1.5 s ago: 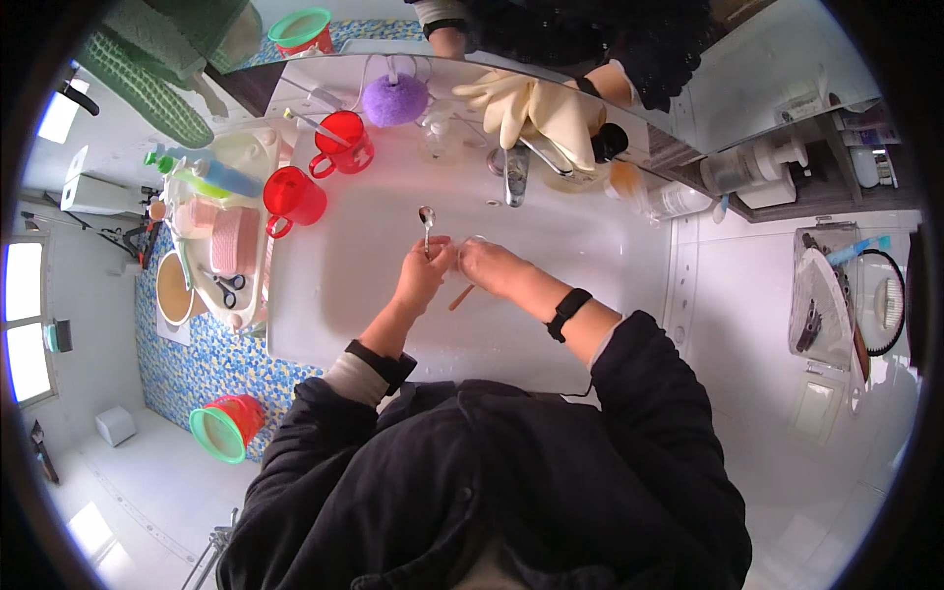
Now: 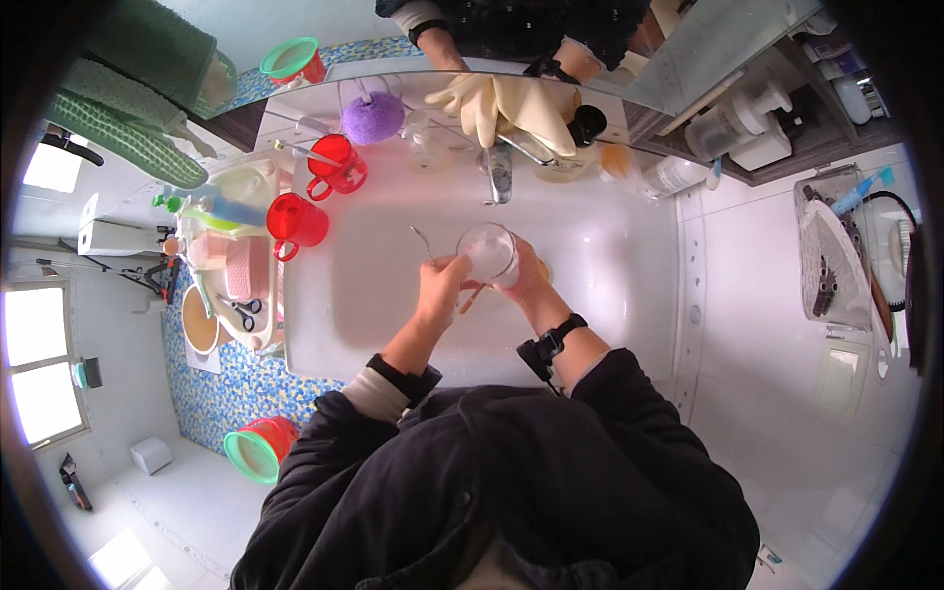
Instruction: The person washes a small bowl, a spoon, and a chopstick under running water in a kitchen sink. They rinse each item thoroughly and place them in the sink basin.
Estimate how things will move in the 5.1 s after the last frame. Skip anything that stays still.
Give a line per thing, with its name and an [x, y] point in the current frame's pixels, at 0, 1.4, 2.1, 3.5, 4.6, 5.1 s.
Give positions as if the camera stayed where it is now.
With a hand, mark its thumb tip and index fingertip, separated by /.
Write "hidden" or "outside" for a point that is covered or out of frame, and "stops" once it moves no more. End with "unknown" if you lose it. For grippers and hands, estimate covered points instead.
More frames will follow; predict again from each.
clear glass cup: [487, 255] [474, 260] [477, 255] [472, 260] [459, 257] [458, 248]
metal spoon with wooden handle: [426, 248] [411, 219] [421, 229] [444, 249] [445, 248] [410, 243]
left hand: [465, 258]/[464, 277] [431, 228]/[436, 250] [443, 230]/[439, 262] [458, 257]/[461, 276] [452, 258]/[453, 275] [441, 241]/[446, 269]
right hand: [500, 231]/[481, 231] [470, 220]/[453, 236] [491, 247]/[481, 248] [461, 246]/[455, 251] [465, 268]/[455, 262] [465, 256]/[459, 246]

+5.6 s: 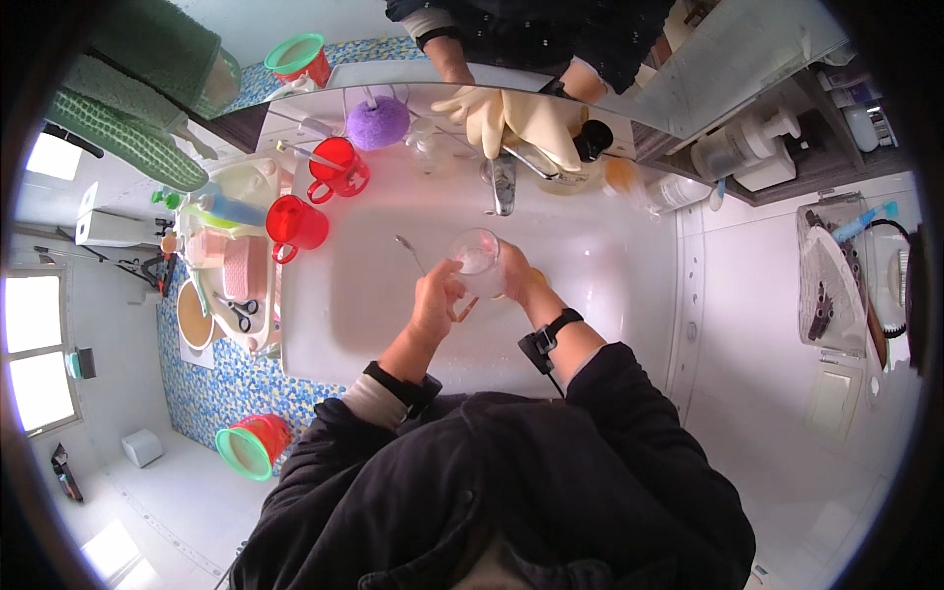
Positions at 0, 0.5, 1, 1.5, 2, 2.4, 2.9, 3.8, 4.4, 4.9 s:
clear glass cup: [476, 260] [480, 256] [476, 275] [476, 279] [404, 264] [461, 255] [466, 250] [467, 252] [467, 254] [446, 271]
metal spoon with wooden handle: [416, 257] [432, 245] [452, 255] [464, 255] [466, 268] [429, 240] [429, 248] [438, 242] [445, 238] [426, 265]
left hand: [452, 260]/[459, 273] [461, 253]/[443, 282] [467, 261]/[451, 278] [469, 267]/[451, 278] [450, 274]/[443, 273] [436, 250]/[435, 272] [440, 252]/[443, 263] [491, 227]/[497, 232] [458, 251]/[443, 252] [431, 279]/[422, 283]
right hand: [485, 234]/[462, 241] [500, 265]/[494, 267] [447, 274]/[437, 273] [491, 267]/[486, 263] [483, 272]/[476, 274] [523, 235]/[531, 233] [529, 202]/[535, 203] [490, 213]/[489, 227] [531, 310]/[531, 270] [546, 290]/[548, 283]

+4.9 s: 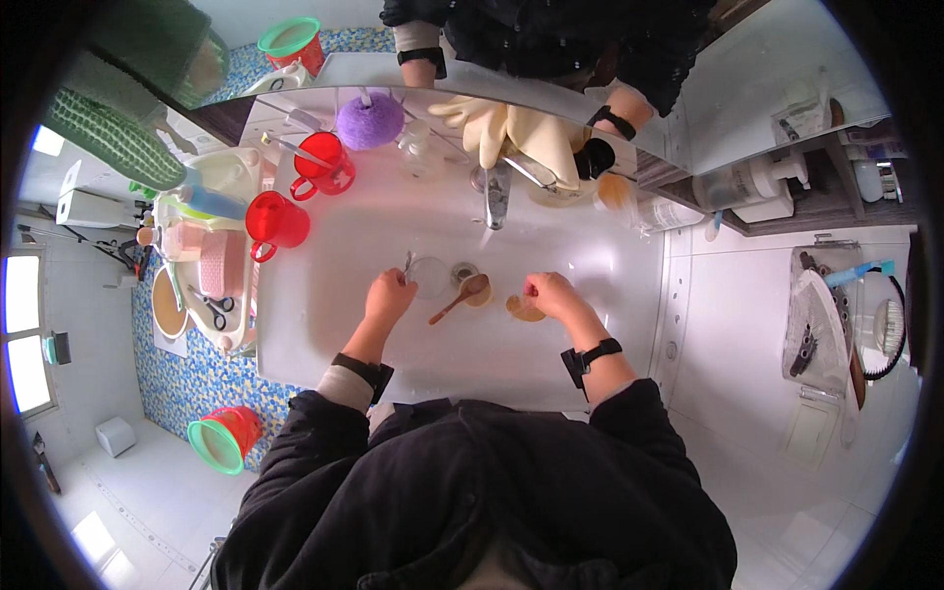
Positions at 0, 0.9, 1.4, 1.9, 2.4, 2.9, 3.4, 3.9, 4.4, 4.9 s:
clear glass cup: [428, 276] [446, 272] [429, 254] [411, 264] stops
metal spoon with wooden handle: [407, 268] [406, 253] [427, 237] [380, 258] [385, 258] [393, 269] [406, 285] stops
round bamboo lid: [525, 305] [505, 269] [458, 285] [497, 291] [504, 287] [485, 296] [479, 287] [472, 285] [466, 283] [460, 281]
left hand: [412, 283]/[402, 286] [434, 266]/[423, 256] [437, 280]/[427, 249] [395, 266]/[390, 256] [397, 271]/[384, 257] [405, 280]/[398, 249] [467, 255]/[475, 242] [461, 256]/[488, 246] [464, 249]/[487, 251] [429, 243]/[445, 249]
right hand: [528, 300]/[530, 293] [520, 262]/[522, 239] [451, 264]/[446, 257] [492, 278]/[494, 271] [506, 250]/[497, 275] [477, 288]/[481, 262] [488, 246]/[487, 247] [461, 252]/[476, 225] [463, 251]/[466, 226] [483, 267]/[478, 249]

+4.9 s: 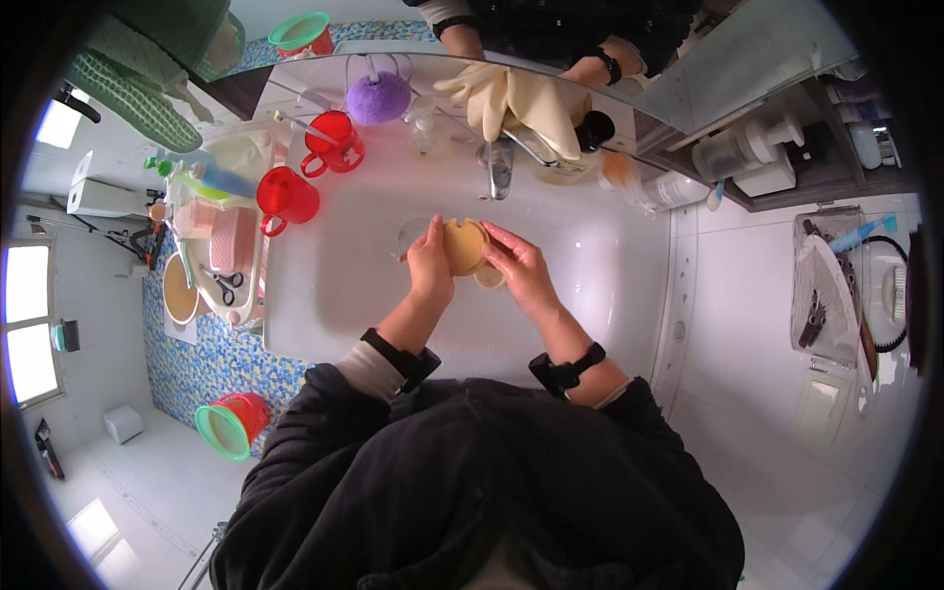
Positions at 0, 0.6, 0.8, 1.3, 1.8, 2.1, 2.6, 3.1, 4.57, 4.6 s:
round bamboo lid: [463, 246] [477, 268] [470, 257] [470, 239] [477, 278] [476, 246] [478, 274] [477, 247] [484, 267] [482, 267]
left hand: [435, 219]/[452, 225] [485, 229]/[475, 245] [465, 213]/[471, 235] [472, 218]/[469, 219] [495, 275]/[482, 257] [465, 219]/[469, 227] [490, 245]/[486, 253] [449, 215]/[459, 228] [476, 227]/[487, 247] [472, 221]/[486, 240]
right hand: [489, 240]/[484, 224] [492, 236]/[483, 247] [491, 235]/[478, 239] [500, 233]/[494, 233] [492, 243]/[487, 275] [501, 230]/[484, 252] [498, 240]/[482, 252] [500, 239]/[490, 220] [499, 231]/[487, 232] [496, 231]/[484, 230]

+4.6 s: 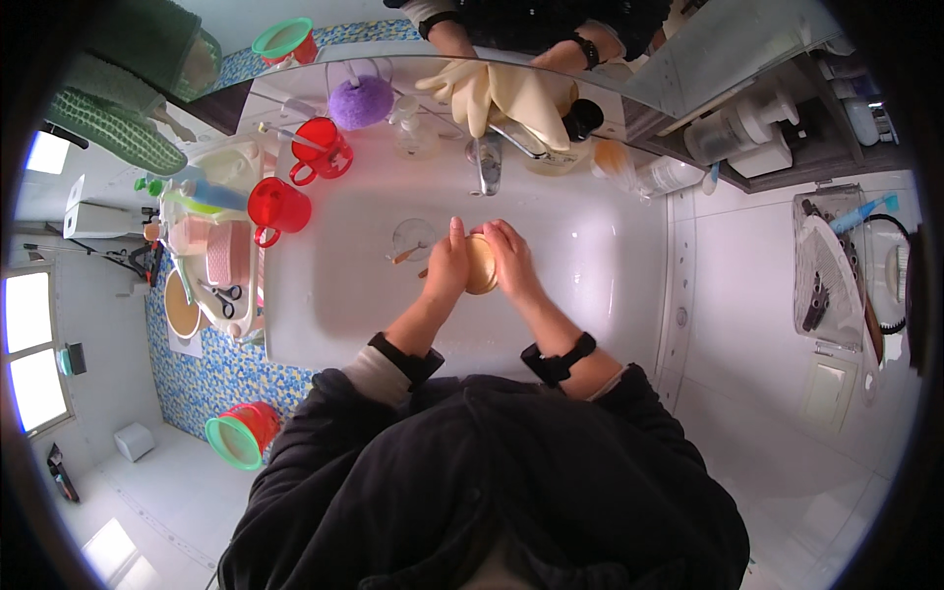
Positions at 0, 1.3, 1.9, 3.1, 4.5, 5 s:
clear glass cup: [413, 240] [413, 240] [413, 240] [433, 243] [440, 238] [438, 221]
metal spoon with wooden handle: [409, 252] [409, 252] [409, 252] [472, 233] [498, 271] [487, 273]
round bamboo lid: [478, 264] hidden [546, 267] [523, 265] stops
left hand: [464, 219]/[481, 236] [440, 229]/[478, 231] [451, 277]/[438, 279] [440, 252]/[427, 265] [435, 246]/[422, 259] [449, 265]/[448, 263]
right hand: [489, 227]/[477, 226] [443, 256]/[464, 226] [548, 241]/[556, 256] [441, 251]/[431, 251] [481, 237]/[476, 239] [470, 241]/[463, 240]

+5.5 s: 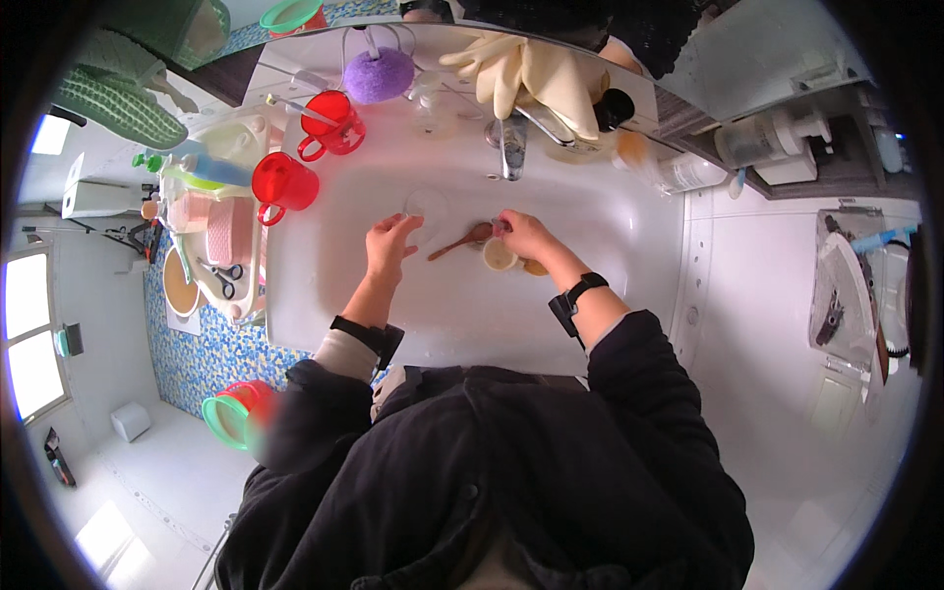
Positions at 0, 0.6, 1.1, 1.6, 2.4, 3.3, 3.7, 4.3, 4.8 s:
clear glass cup: [425, 214] [421, 215] [426, 211] [412, 220] [448, 216] [437, 213] stops
metal spoon with wooden handle: [504, 229] [512, 220] [560, 227] [532, 222] [603, 163] [493, 216] hidden hidden hidden
dark wooden spoon: [462, 240] [458, 248] [494, 218] [474, 231] [522, 175] [467, 161] [521, 206] [517, 234] [512, 235]
left hand: [414, 217]/[405, 215] [407, 225]/[410, 228] [417, 221]/[414, 219] [406, 232]/[406, 234] [437, 223]/[440, 225] [423, 213]/[409, 199] [494, 160]/[499, 172] [504, 179]/[499, 183] [490, 163]/[499, 184]
right hand: [498, 228]/[500, 222] [474, 237]/[469, 233] [511, 229]/[505, 226] [492, 236]/[488, 237] [555, 171]/[555, 178] [473, 160]/[473, 192] [516, 209]/[518, 202] [511, 174]/[505, 186] [510, 164]/[501, 172]

